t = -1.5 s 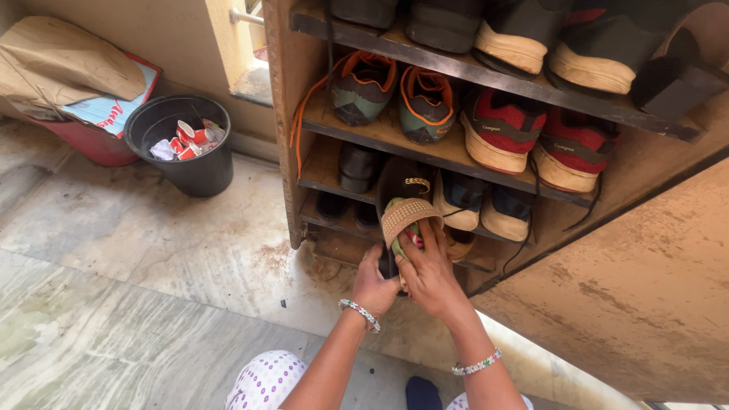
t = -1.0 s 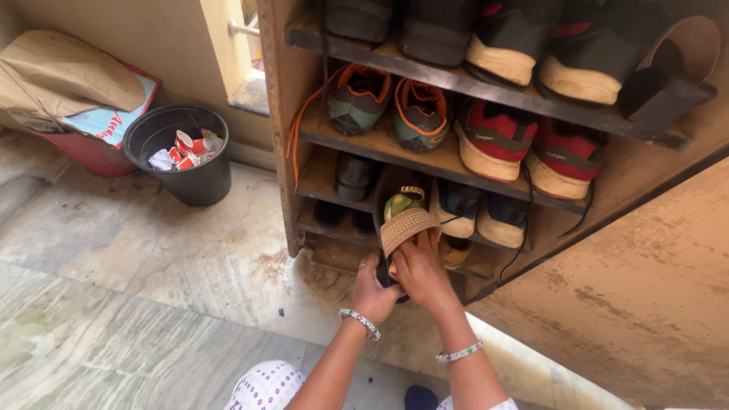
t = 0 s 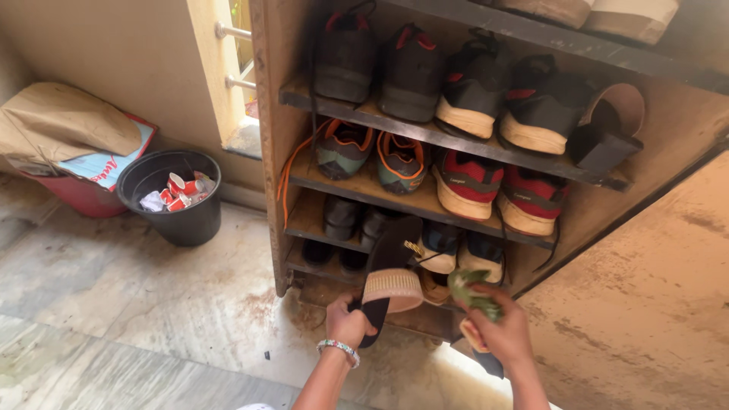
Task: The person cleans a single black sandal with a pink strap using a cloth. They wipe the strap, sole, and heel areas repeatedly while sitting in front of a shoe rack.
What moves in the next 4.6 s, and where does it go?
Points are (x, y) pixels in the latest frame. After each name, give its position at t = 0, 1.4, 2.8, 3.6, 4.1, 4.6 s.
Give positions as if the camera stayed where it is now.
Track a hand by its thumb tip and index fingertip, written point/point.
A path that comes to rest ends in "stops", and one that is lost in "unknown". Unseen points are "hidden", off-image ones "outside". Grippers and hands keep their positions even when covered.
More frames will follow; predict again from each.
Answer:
black sandal with pink strap: (388, 281) (397, 305) (392, 298) (388, 314) (380, 293) (386, 314)
green and pink patterned cloth: (475, 307) (430, 315) (426, 301) (426, 289) (440, 297) (443, 283)
left hand: (371, 327)/(368, 297) (362, 337)/(376, 301) (361, 337)/(367, 298) (353, 327)/(363, 308) (346, 337)/(354, 294) (351, 349)/(361, 311)
right hand: (472, 308)/(474, 286) (443, 310)/(430, 301) (438, 306)/(436, 295) (431, 307)/(424, 278) (446, 312)/(438, 294) (448, 300)/(449, 274)

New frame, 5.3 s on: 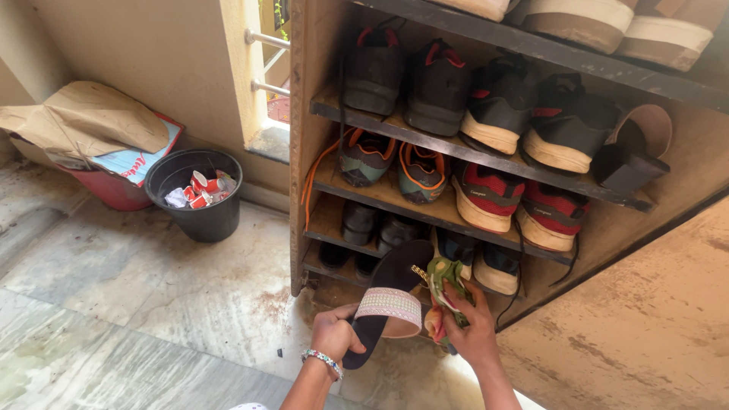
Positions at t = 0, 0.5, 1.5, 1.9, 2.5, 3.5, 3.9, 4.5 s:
green and pink patterned cloth: (445, 294) (457, 295) (447, 298) (438, 301) (444, 306) (443, 321) (449, 325) (445, 310)
right hand: (445, 311)/(447, 284) (466, 306)/(472, 281) (449, 308)/(464, 274) (436, 312)/(440, 283) (447, 315)/(447, 293) (447, 322)/(449, 299) (456, 322)/(460, 298) (443, 319)/(460, 288)

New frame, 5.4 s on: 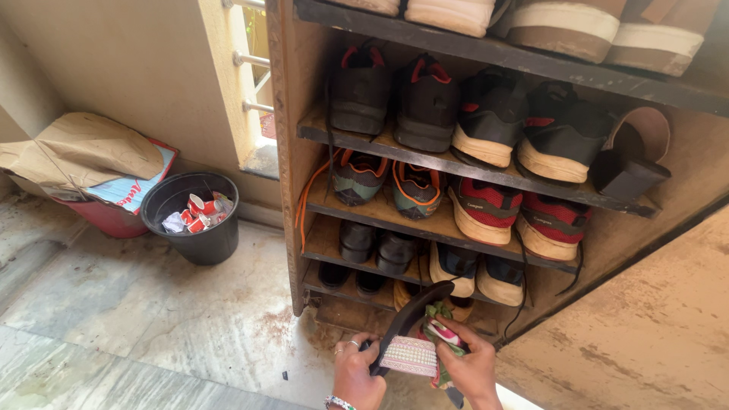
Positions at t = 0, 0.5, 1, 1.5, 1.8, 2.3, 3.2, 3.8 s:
black sandal with pink strap: (408, 339) (403, 327) (396, 335) (389, 318) (386, 313) (382, 306) (386, 316) (388, 319)
green and pink patterned cloth: (443, 339) (456, 336) (459, 342) (474, 332) (424, 335) (387, 337) (388, 328) (435, 317)
left hand: (373, 371)/(382, 342) (374, 363)/(379, 329) (364, 372)/(376, 332) (359, 357)/(366, 317) (368, 339)/(367, 322) (366, 348)/(365, 322) (368, 350)/(368, 323) (366, 356)/(372, 326)
right hand: (441, 344)/(441, 319) (464, 327)/(472, 302) (471, 336)/(466, 314) (486, 326)/(487, 306) (433, 338)/(437, 303) (393, 357)/(390, 321) (386, 356)/(389, 310) (445, 329)/(444, 294)

